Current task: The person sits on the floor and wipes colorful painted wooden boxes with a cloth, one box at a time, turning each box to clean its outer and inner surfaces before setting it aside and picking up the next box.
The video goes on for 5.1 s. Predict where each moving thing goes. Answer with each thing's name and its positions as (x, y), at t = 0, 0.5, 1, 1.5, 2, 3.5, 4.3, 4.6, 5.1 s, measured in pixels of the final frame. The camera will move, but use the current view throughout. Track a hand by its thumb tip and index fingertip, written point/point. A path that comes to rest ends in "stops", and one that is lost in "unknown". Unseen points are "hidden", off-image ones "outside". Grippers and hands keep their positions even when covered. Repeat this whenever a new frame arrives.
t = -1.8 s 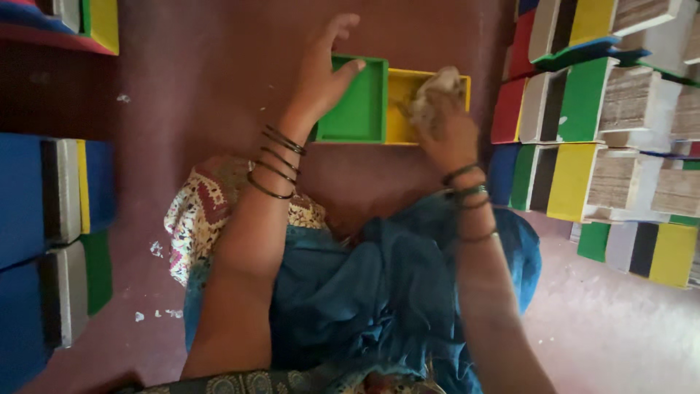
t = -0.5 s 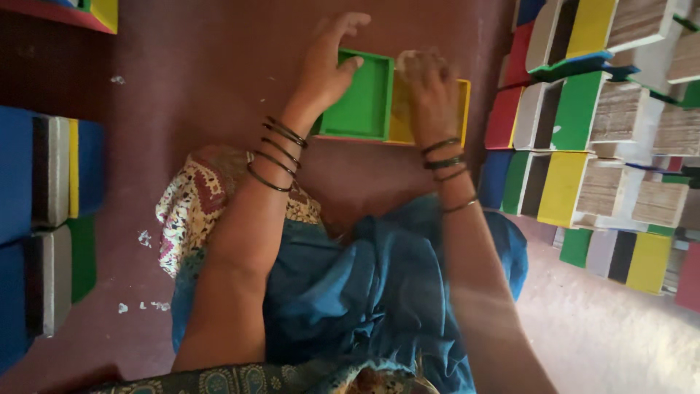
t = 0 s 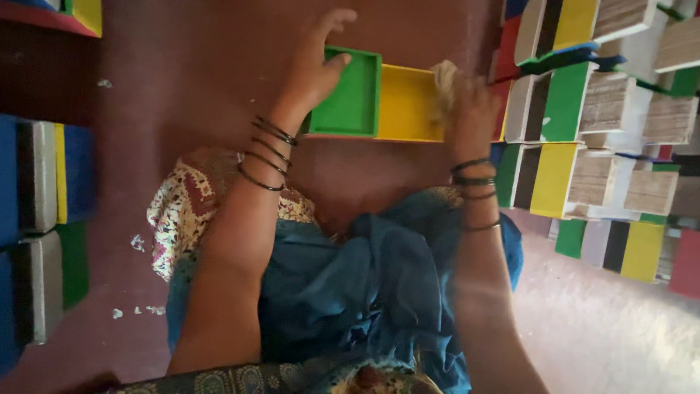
red, green and yellow truck-shaped wooden box: (378, 97) (378, 100) (379, 99) (381, 97) (369, 96) (384, 140) (359, 90) (350, 95) (352, 103)
crumpled beige cloth: (444, 88) (431, 114) (327, 166) (380, 151) (391, 151) (395, 173) (380, 203) (475, 215) (431, 155)
left hand: (347, 59)/(350, 17) (342, 55)/(339, 22) (343, 54)/(336, 28) (342, 54)/(336, 30) (329, 55)/(325, 29) (347, 227)/(405, 182) (280, 84)/(312, 47) (281, 94)/(313, 59) (304, 113)/(328, 74)
right hand: (466, 106)/(466, 76) (411, 166)/(424, 134) (314, 204)/(306, 186) (372, 180)/(365, 158) (380, 176)/(380, 159) (475, 143)/(416, 123) (422, 177)/(394, 163) (472, 220)/(478, 198) (390, 197)/(411, 159)

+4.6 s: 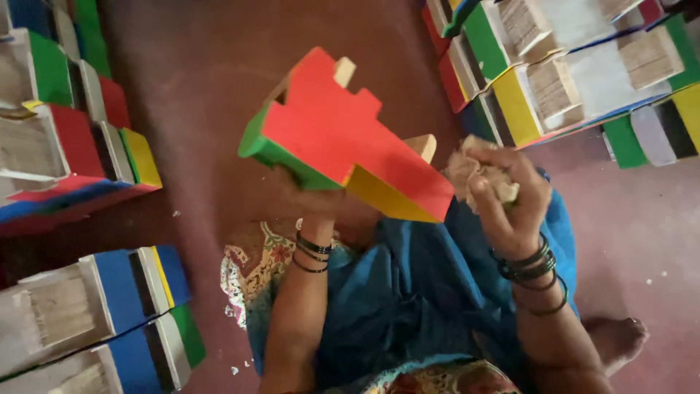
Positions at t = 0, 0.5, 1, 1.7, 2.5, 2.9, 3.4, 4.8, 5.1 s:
red, green and yellow truck-shaped wooden box: (339, 137) (341, 142) (366, 141) (393, 148) (403, 146) (394, 132) (381, 141) (385, 132) (385, 125)
crumpled beige cloth: (476, 175) (395, 148) (495, 188) (504, 62) (472, 107) (495, 84) (390, 137) (385, 145) (346, 168)
left hand: (286, 164)/(301, 127) (306, 169)/(317, 131) (313, 159)/(322, 127) (357, 176)/(347, 128) (394, 201)/(351, 129) (385, 171)/(329, 121) (362, 149)/(317, 119) (365, 158)/(331, 124) (362, 160)/(378, 143)
right hand: (472, 181)/(472, 159) (383, 196)/(379, 159) (501, 187)/(498, 159) (502, 60)/(504, 33) (456, 122)/(458, 90) (482, 95)/(487, 65) (393, 165)/(383, 133) (381, 168)/(384, 115) (361, 194)/(356, 130)

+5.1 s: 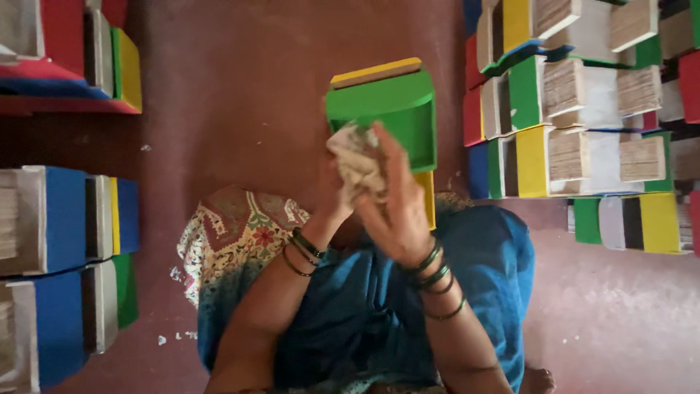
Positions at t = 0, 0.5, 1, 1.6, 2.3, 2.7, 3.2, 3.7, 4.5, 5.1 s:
red, green and yellow truck-shaped wooden box: (388, 131) (364, 146) (356, 143) (326, 149) (353, 154) (362, 155) (375, 165) (369, 208) (373, 211) (420, 221)
crumpled beige cloth: (357, 162) (298, 195) (366, 175) (393, 252) (476, 215) (393, 220) (410, 242) (497, 265) (524, 327) (459, 277)
left hand: (356, 157)/(375, 146) (322, 177)/(343, 159) (321, 144)/(349, 110) (280, 144)/(321, 122) (250, 139)/(283, 103) (291, 157)/(326, 145) (309, 165)/(344, 165) (285, 190)/(324, 193) (332, 188)/(368, 174) (357, 196)/(389, 180)
right hand: (361, 192)/(381, 127) (291, 247)/(287, 197) (374, 224)/(372, 174) (441, 253)/(397, 222) (484, 261)/(481, 208) (395, 242)/(409, 200) (396, 262)/(411, 245) (507, 264)/(521, 246) (547, 319)/(529, 288) (441, 276)/(453, 234)

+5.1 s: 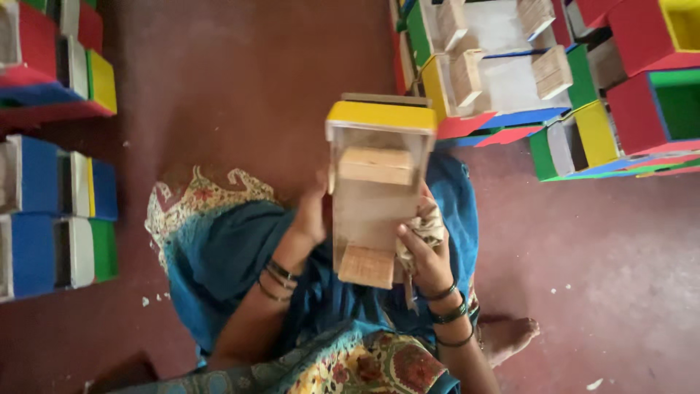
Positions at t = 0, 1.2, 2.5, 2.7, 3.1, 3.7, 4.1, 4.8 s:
red, green and yellow truck-shaped wooden box: (377, 184) (354, 210) (334, 213) (332, 215) (326, 190) (317, 151) (311, 129) (314, 112)
crumpled beige cloth: (423, 232) (432, 154) (361, 257) (360, 232) (391, 163) (389, 255) (392, 178) (347, 214)
left hand: (311, 166)/(348, 153) (310, 192)/(349, 181) (286, 191)/(329, 171) (287, 194)/(330, 173) unknown
right hand: (402, 232)/(414, 193) (429, 155)/(431, 128) (355, 280)/(346, 260) (362, 250)/(349, 239) (372, 198)/(362, 182) (383, 275)/(379, 263) (391, 194)/(398, 167) (348, 220)/(352, 199)

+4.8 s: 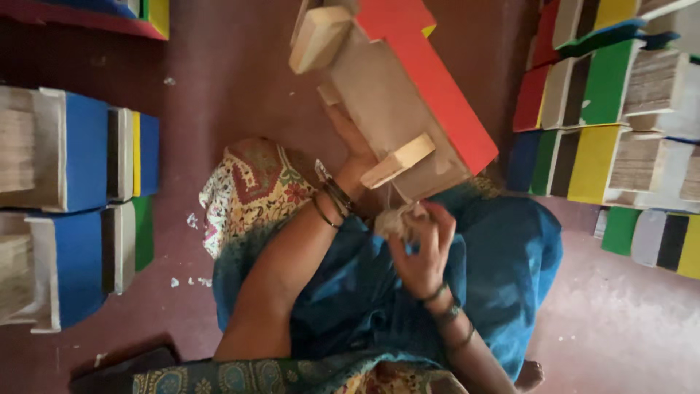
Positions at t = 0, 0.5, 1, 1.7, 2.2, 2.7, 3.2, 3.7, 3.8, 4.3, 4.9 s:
red, green and yellow truck-shaped wooden box: (394, 90) (368, 83) (361, 83) (387, 145) (393, 120) (415, 141) outside outside outside outside outside
crumpled beige cloth: (399, 221) (425, 193) (480, 204) (441, 182) (435, 181) (428, 181) (422, 180) stops
left hand: (394, 127)/(397, 90) (315, 115)/(356, 89) (292, 103)/(341, 82) (326, 116)/(373, 109) (317, 103)/(355, 89) (359, 99)/(391, 106) (405, 75)/(410, 81) (366, 54)/(376, 61) (362, 54)/(372, 60) (355, 50)/(369, 59) (327, 16)/outside
right hand: (399, 229)/(416, 213) (399, 202)/(415, 183) (485, 216)/(490, 190) (391, 224)/(391, 184) (392, 202)/(443, 154) (431, 176)/(430, 152) outside outside outside outside (563, 8)/outside

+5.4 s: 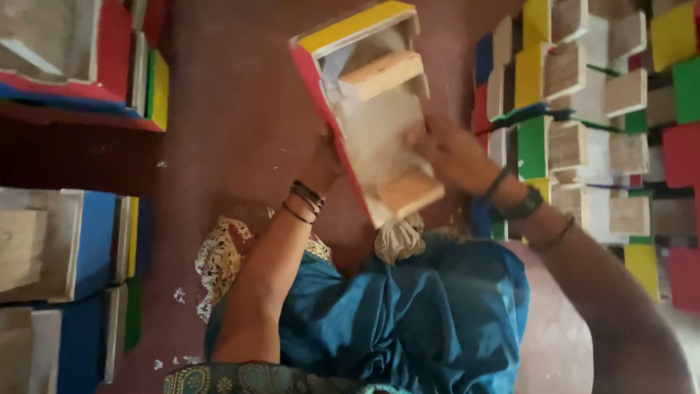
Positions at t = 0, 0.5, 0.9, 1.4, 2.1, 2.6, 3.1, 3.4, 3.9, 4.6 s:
red, green and yellow truck-shaped wooden box: (370, 113) (347, 70) (337, 33) outside (581, 13) (563, 16) (565, 19) (588, 13) stops
crumpled beige cloth: (399, 238) (399, 238) (399, 238) (399, 238) (399, 238) (399, 238) (399, 238) (399, 238) (392, 233) (361, 245)
left hand: (342, 116)/(366, 107) (355, 123)/(359, 115) (320, 113)/(308, 85) (357, 147)/(341, 72) (344, 144)/(347, 106) (342, 143)/(344, 107) (341, 145)/(343, 110) (346, 143)/(350, 110) (370, 159)/(374, 141) (326, 173)/(332, 156)
right hand: (406, 140)/(404, 121) (350, 122)/(371, 79) (407, 107)/(407, 60) (633, 17)/outside (614, 23)/(619, 18) (591, 22)/(598, 20) (585, 27)/(600, 7) (508, 108)/(532, 75) (376, 258)/(378, 223) (345, 260)/(348, 224)

